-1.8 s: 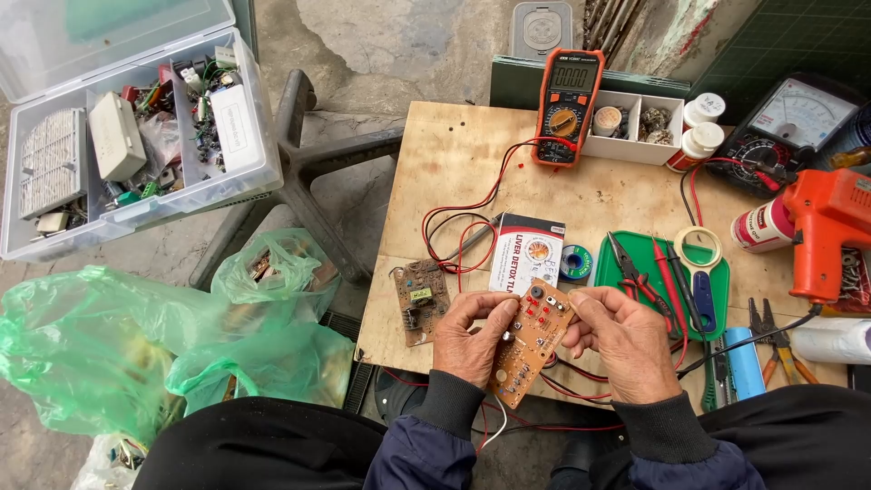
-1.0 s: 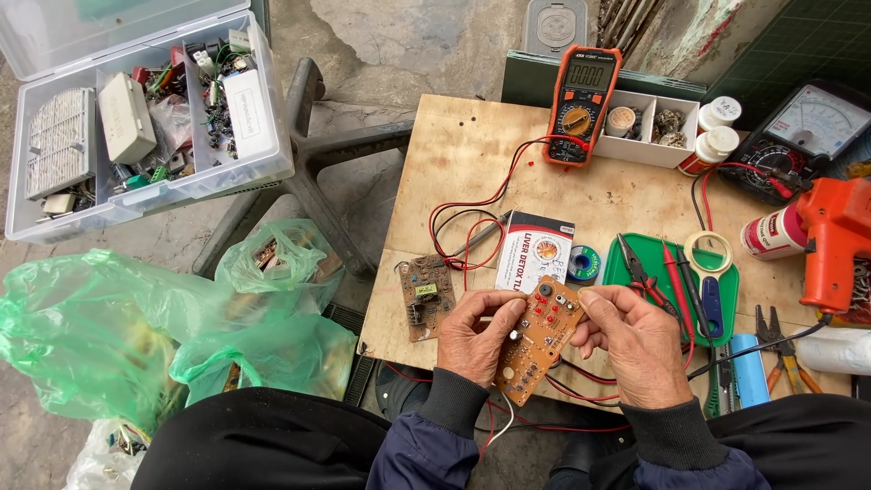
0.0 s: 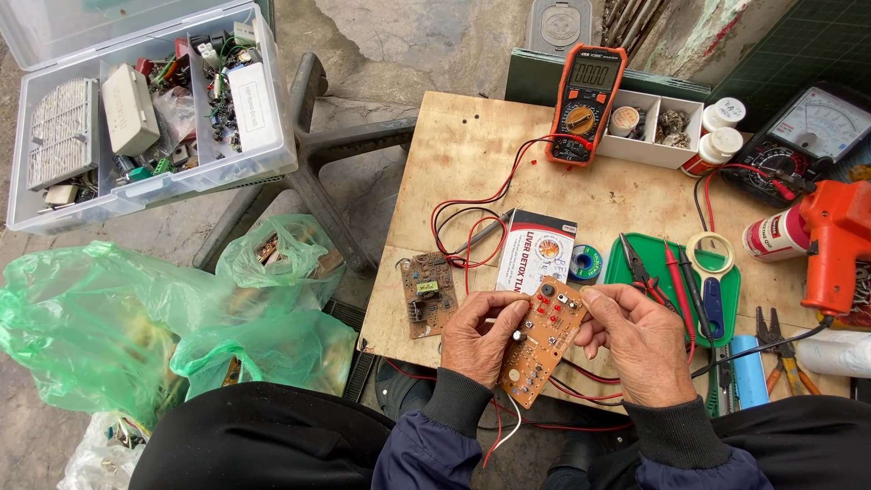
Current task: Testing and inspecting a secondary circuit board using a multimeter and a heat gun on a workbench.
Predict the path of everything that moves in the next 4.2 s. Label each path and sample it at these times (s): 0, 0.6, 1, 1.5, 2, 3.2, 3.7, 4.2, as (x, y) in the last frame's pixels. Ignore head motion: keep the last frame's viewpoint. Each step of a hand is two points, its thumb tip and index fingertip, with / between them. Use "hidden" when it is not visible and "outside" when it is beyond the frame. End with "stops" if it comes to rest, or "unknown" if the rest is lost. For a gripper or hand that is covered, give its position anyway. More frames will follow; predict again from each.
brown and green circuit board with red and white wires: (543, 342) (542, 344) (540, 346) (540, 348) (542, 356) (558, 348) (550, 320) (563, 311)
right hand: (587, 293)/(581, 298) (586, 294)/(580, 301) (583, 294)/(578, 301) (583, 293)/(578, 303) (584, 298)/(578, 303) (576, 281)/(572, 287) (541, 309)/(530, 271) (558, 301)/(538, 279)

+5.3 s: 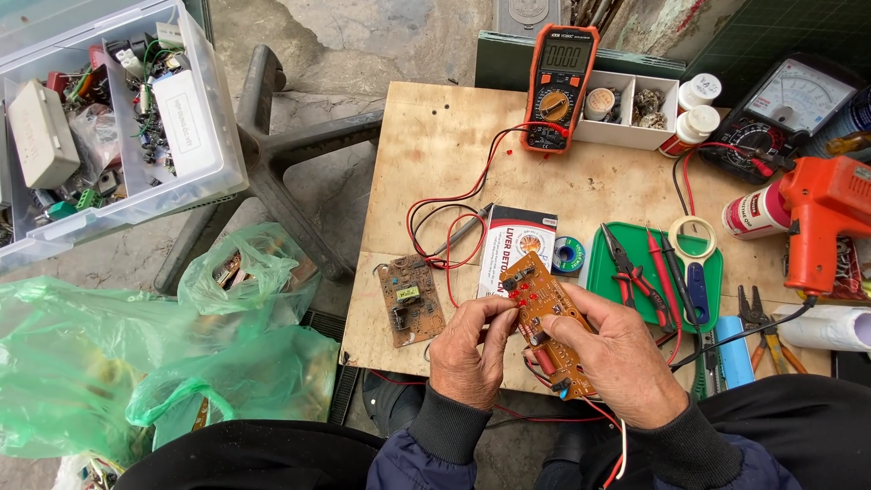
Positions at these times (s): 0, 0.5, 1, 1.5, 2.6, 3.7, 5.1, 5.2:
brown and green circuit board with red and white wires: (550, 327) (549, 329) (543, 326) (541, 327) (541, 330) (536, 334) stops
right hand: (548, 318)/(523, 295) (549, 322)/(525, 297) (537, 319)/(518, 300) (534, 319)/(516, 297) (536, 319)/(514, 299) (531, 328)/(511, 309) (539, 315)/(513, 294) (541, 313)/(518, 286)

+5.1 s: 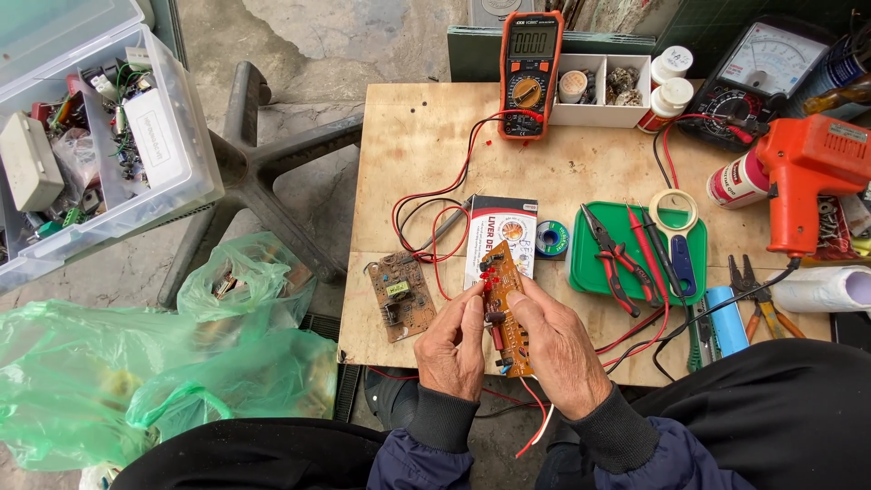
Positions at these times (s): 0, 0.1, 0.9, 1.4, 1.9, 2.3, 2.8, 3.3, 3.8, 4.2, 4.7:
brown and green circuit board with red and white wires: (509, 310) (510, 310) (503, 306) (502, 310) (501, 311) (505, 306) (504, 306) (502, 306) (495, 304) stops
right hand: (513, 294)/(492, 278) (515, 292)/(496, 269) (510, 299)/(497, 267) (508, 298)/(498, 274) (501, 298)/(492, 280) (506, 292)/(501, 274) (506, 293)/(498, 278) (501, 294)/(496, 277) (490, 299)/(486, 275) (478, 309)/(510, 266) (477, 329)/(503, 270)

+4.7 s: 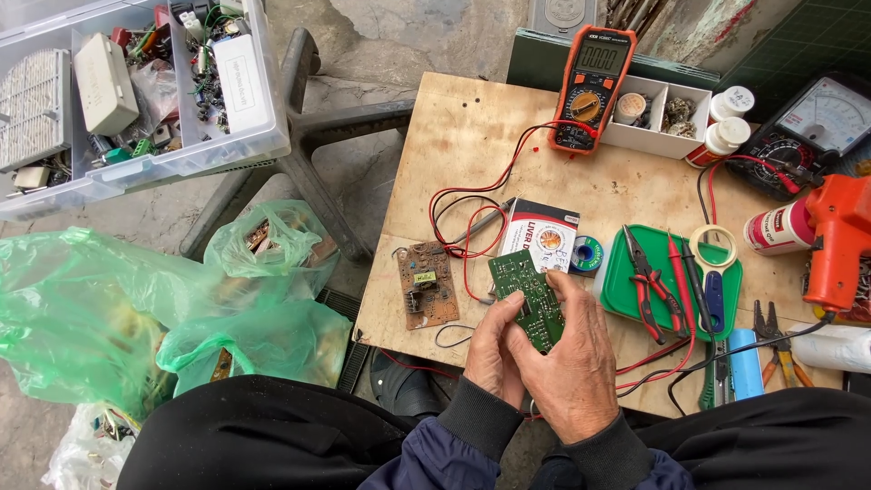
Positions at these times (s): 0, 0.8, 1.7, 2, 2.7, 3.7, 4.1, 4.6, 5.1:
brown and green circuit board with red and white wires: (531, 308) (521, 318) (520, 321) (521, 321) (533, 338) stops
left hand: (516, 299)/(520, 292) (523, 299)/(525, 291) (523, 301)/(527, 297) (523, 302)/(525, 297) (550, 316)/(539, 324) stops
right hand: (514, 328)/(551, 273) (507, 343)/(542, 281) (511, 348)/(542, 286) (512, 348)/(540, 289) (553, 311)/(553, 294) (559, 318)/(558, 305) stops

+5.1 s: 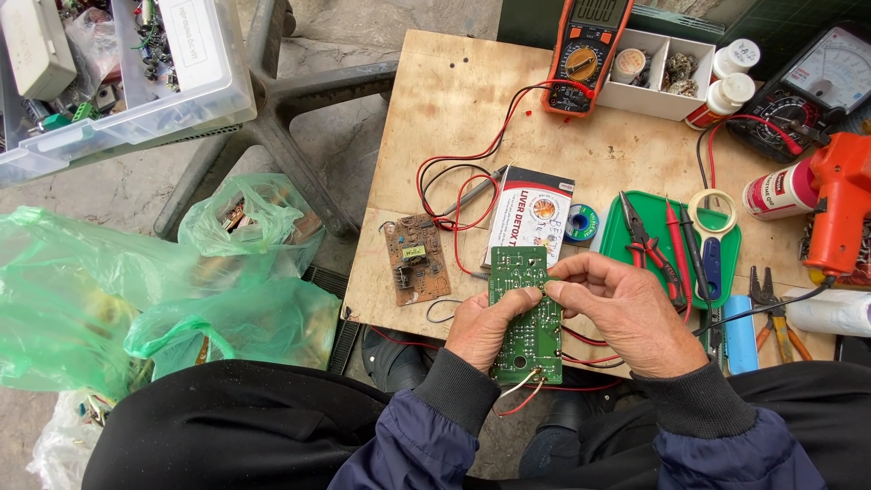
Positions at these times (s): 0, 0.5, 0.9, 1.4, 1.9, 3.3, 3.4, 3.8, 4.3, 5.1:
right hand: (550, 292)/(551, 276) (553, 281)/(551, 276) (552, 285)/(552, 275) (559, 276)/(555, 263) (560, 275)/(557, 265) (550, 288)/(556, 270) stops

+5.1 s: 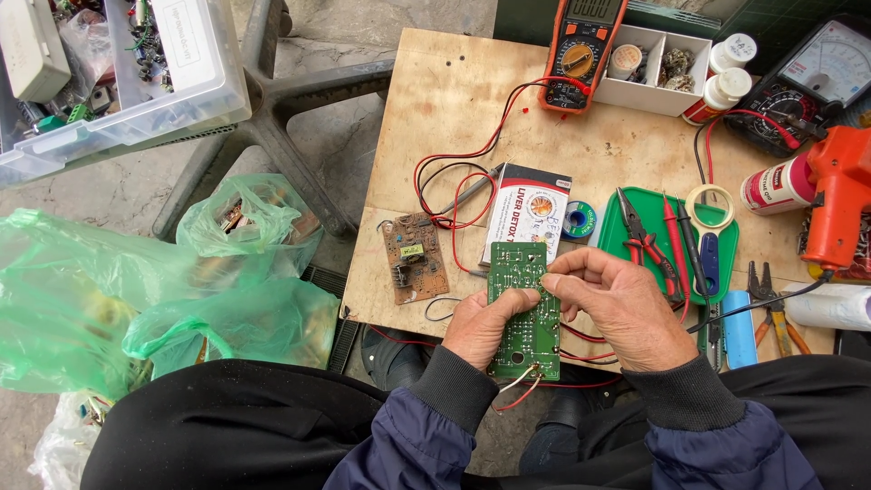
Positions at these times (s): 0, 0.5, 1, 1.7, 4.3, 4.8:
brown and green circuit board with red and white wires: (524, 312) (520, 312) (522, 312) (502, 286) hidden hidden
orange soldering heat gun: (838, 184) (838, 184) (838, 184) (863, 175) (735, 59) (737, 59)
left hand: (540, 297)/(532, 303) (535, 294)/(534, 294) (534, 293)/(537, 297) (519, 267)/(515, 276) unknown

